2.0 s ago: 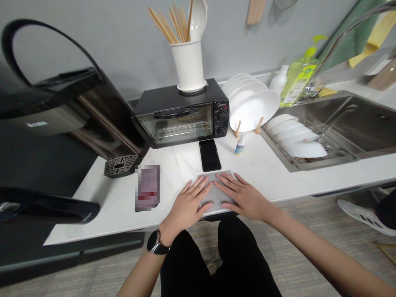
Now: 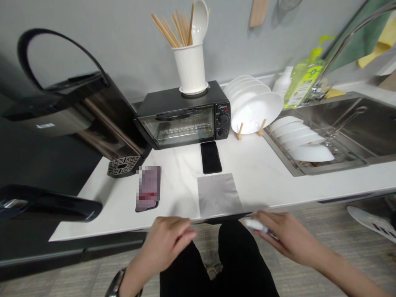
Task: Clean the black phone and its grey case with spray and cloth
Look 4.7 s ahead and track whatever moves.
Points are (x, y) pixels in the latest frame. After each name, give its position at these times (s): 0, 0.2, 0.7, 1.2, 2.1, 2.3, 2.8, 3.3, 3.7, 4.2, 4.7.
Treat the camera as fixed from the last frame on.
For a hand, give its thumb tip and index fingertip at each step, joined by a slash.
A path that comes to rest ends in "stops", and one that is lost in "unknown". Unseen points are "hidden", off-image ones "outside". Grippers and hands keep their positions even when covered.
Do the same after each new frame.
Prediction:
small white spray bottle: (257, 226) (260, 207) (229, 160) (219, 156) (223, 179) (224, 183) (221, 175) (222, 176) (222, 175) (223, 169) (226, 161)
left hand: (201, 232)/(187, 242) (191, 197)/(180, 211) (209, 141)/(204, 152) (208, 142)/(205, 152) (210, 142)/(205, 152) (210, 142)/(205, 152) (210, 142)/(206, 152) (210, 142)/(206, 152) (210, 142)/(206, 152) (210, 144)/(209, 153) (224, 161)/(222, 161)
right hand: (252, 232)/(248, 228) (255, 213)/(248, 205) (225, 152)/(231, 167) (221, 152)/(222, 157) (217, 186)/(218, 179) (219, 188)/(216, 181) (214, 181)/(217, 171) (214, 179)/(215, 171) (218, 177)/(215, 172) (214, 171)/(216, 163) (215, 160)/(222, 157)

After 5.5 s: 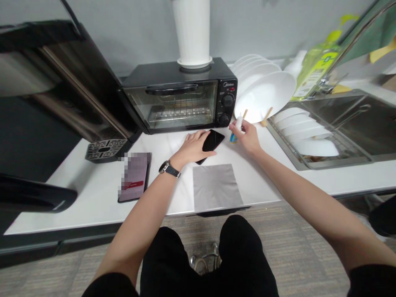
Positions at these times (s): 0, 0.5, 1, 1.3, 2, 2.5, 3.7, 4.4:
black phone: (210, 144) (211, 147) (207, 144) (209, 143) (206, 135) (208, 136) (186, 145) (201, 147)
grey phone case: hidden hidden hidden hidden (211, 146) (207, 151) (214, 159) (197, 167)
left hand: (214, 151)/(212, 131) (211, 156)/(212, 132) (216, 150)/(208, 137) (220, 149)/(208, 137) (218, 140)/(206, 130) (219, 145)/(211, 124) (211, 150)/(216, 148) (194, 186)/(181, 159)
right hand: (229, 125)/(231, 129) (246, 121)/(257, 113) (215, 132)/(210, 134) (219, 130)/(220, 142) (219, 134)/(212, 134) (222, 131)/(216, 132) (223, 133)/(220, 128) (225, 152)/(225, 143)

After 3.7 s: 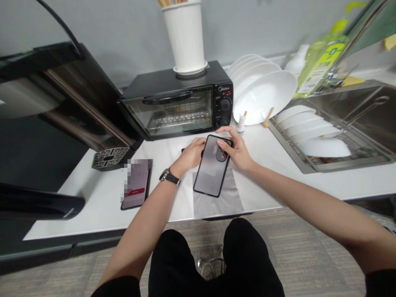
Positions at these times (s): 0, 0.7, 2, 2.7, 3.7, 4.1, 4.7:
grey cleaning cloth: (224, 199) (224, 199) (227, 180) (230, 177) (211, 193) (212, 178) (216, 177)
black phone: (186, 151) (202, 153) stops
grey phone case: (212, 166) (195, 174) (210, 184) (214, 186) (220, 184) (224, 179) (226, 179)
left hand: (210, 155)/(216, 152) (193, 193)/(178, 167) (206, 201)/(196, 168) (211, 204)/(201, 170) (204, 202)/(199, 171) stops
right hand: (219, 140)/(217, 133) (222, 159)/(223, 148) (227, 196)/(220, 184) (227, 194)/(224, 176) (210, 214)/(203, 203) (192, 205)/(203, 184) (195, 203)/(203, 184)

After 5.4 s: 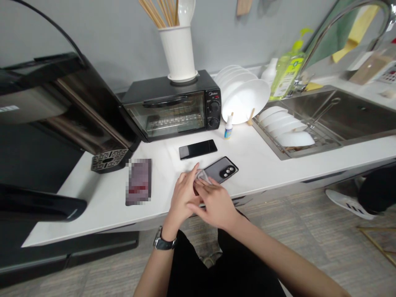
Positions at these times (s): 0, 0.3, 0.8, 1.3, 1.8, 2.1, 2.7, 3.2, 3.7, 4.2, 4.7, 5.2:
grey cleaning cloth: (202, 177) (229, 170) (206, 184) (202, 179) (223, 169) (203, 185) (203, 184) (212, 173) (225, 172) (219, 178) (204, 187) (196, 186)
left hand: (201, 190)/(199, 164) (210, 194)/(201, 163) (204, 193)/(201, 165) (202, 191)/(201, 164) (210, 193)/(203, 164) (205, 193)/(201, 166) (204, 191)/(201, 164) (205, 191)/(200, 163) (211, 195)/(203, 163) (210, 195)/(201, 164) (205, 196)/(199, 167) (204, 194)/(194, 165)
right hand: (187, 202)/(195, 183) (229, 184)/(224, 174) (206, 202)/(202, 193) (199, 195)/(196, 183) (216, 183)/(217, 169) (207, 202)/(200, 193) (202, 201)/(197, 191) (202, 190)/(204, 176) (223, 180)/(224, 167) (226, 188)/(220, 178) (205, 205)/(201, 192) (197, 200)/(192, 188)

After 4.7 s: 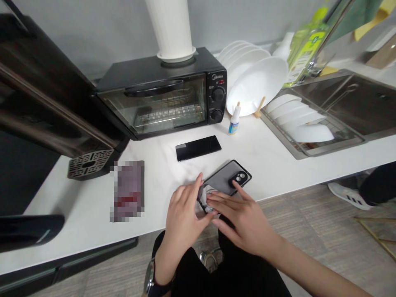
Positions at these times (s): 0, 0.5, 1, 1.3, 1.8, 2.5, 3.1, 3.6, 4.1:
grey cleaning cloth: (209, 198) (199, 196) (202, 203) (231, 181) (213, 199) (229, 187) (228, 190) (209, 198) (202, 190)
grey phone case: (223, 184) (216, 177) (224, 179) (220, 186) (225, 182) (220, 188) (221, 191) (227, 181) (222, 180)
left hand: (209, 207)/(202, 173) (208, 204)/(196, 170) (210, 208)/(204, 171) (220, 214)/(204, 174) (218, 213)/(203, 173) (221, 212)/(202, 173) (221, 218)/(204, 176) (216, 211)/(204, 172) (208, 206)/(204, 172)
right hand: (211, 222)/(205, 204) (201, 216)/(194, 199) (203, 216)/(198, 196) (240, 203)/(231, 182) (225, 220)/(213, 203) (239, 203)/(231, 185) (239, 211)/(231, 190) (211, 225)/(202, 204) (198, 217)/(199, 196)

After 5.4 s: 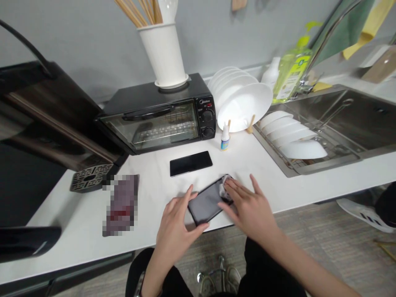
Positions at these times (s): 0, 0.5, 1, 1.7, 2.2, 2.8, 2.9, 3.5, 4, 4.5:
grey cleaning cloth: (226, 187) (202, 201) (196, 208) (218, 187) (201, 214) (213, 195) (197, 219) (231, 177) (195, 214) (185, 224)
grey phone case: (210, 201) (213, 192) (208, 193) (206, 204) (213, 198) (206, 206) (212, 201) (209, 198) (219, 184) (218, 186)
left hand: (200, 220)/(191, 186) (199, 218)/(192, 186) (198, 221)/(189, 190) (202, 222)/(189, 189) (203, 223)/(192, 192) (205, 223)/(190, 192) (204, 225)/(190, 192) (195, 210)/(198, 201) (191, 215)/(198, 209) (188, 220)/(196, 216)
right hand: (215, 207)/(216, 189) (196, 226)/(201, 198) (200, 222)/(196, 206) (209, 210)/(205, 196) (204, 226)/(199, 210) (211, 215)/(206, 200) (211, 230)/(199, 220) (238, 182)/(233, 179) (194, 222)/(191, 198) (180, 247)/(178, 214)

